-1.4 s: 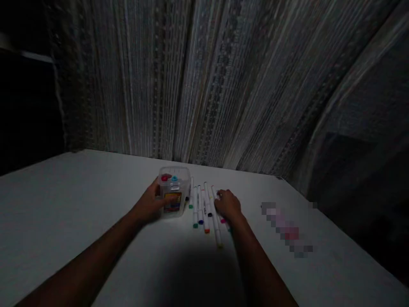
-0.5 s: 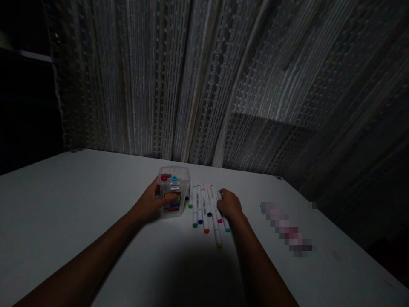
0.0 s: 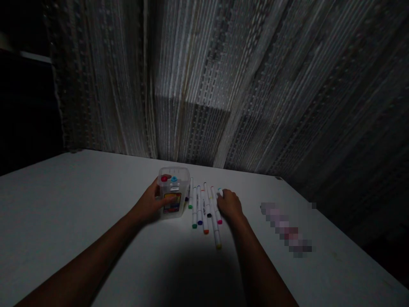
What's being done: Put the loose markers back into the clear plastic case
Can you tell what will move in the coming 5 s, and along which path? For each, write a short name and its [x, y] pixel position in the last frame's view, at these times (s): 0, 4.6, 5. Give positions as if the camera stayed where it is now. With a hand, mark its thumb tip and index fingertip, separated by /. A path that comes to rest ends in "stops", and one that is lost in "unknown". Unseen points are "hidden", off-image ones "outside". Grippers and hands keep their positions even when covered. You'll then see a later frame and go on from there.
white marker with light blue caps: [221, 194] [174, 174] [173, 177]
right hand: [221, 195]/[221, 196] [174, 172]/[171, 169] [172, 171]/[170, 171]

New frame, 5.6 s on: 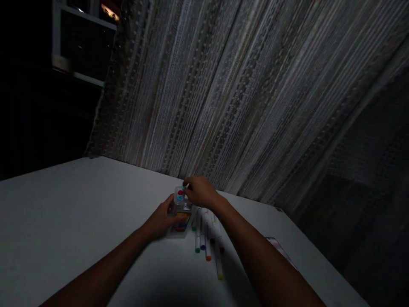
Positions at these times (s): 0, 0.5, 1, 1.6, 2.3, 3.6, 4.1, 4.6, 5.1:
right hand: [186, 190]/[182, 186] [214, 201]/[210, 202] [218, 219]/[217, 218] [219, 222]/[219, 220] [219, 221]/[219, 221] [219, 221]/[218, 221] [218, 222]/[219, 220] [218, 214]/[222, 222] [198, 219]/[199, 222]

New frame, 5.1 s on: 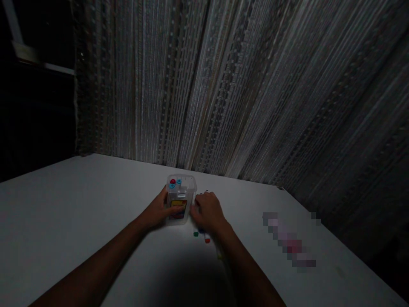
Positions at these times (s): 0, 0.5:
right hand: [196, 206]/[197, 208] [190, 221]/[194, 218]

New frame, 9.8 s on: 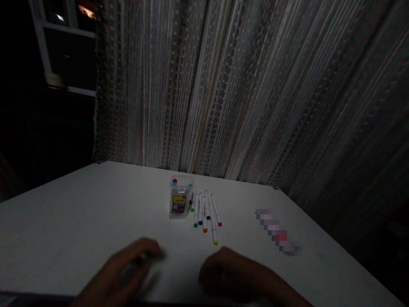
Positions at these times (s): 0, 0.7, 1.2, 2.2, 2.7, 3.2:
left hand: [142, 245]/[143, 230] [169, 181]/[176, 182] [174, 179]/[177, 172] [178, 187]/[174, 175] [185, 191]/[176, 175] [186, 192]/[177, 177]
right hand: [208, 279]/[205, 286] [196, 190]/[191, 186] [188, 194]/[188, 182] [181, 200]/[188, 185] [179, 204]/[189, 185] [178, 204]/[189, 184]

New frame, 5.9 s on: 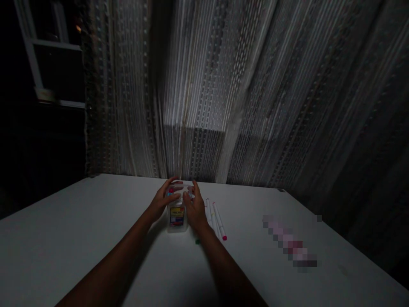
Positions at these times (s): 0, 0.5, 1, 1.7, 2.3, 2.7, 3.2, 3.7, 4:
left hand: [180, 193]/[177, 178] [177, 205]/[172, 183] [177, 198]/[174, 190] [175, 198]/[173, 188] [172, 198]/[171, 185] [173, 201]/[172, 186] [176, 198]/[172, 187] stops
right hand: [184, 194]/[191, 181] [182, 206]/[192, 188] [180, 205]/[191, 187] [178, 207]/[177, 191] [179, 209]/[182, 194] [180, 206]/[182, 191] [182, 207]/[179, 196] [182, 208]/[180, 193] [181, 209]/[180, 191]

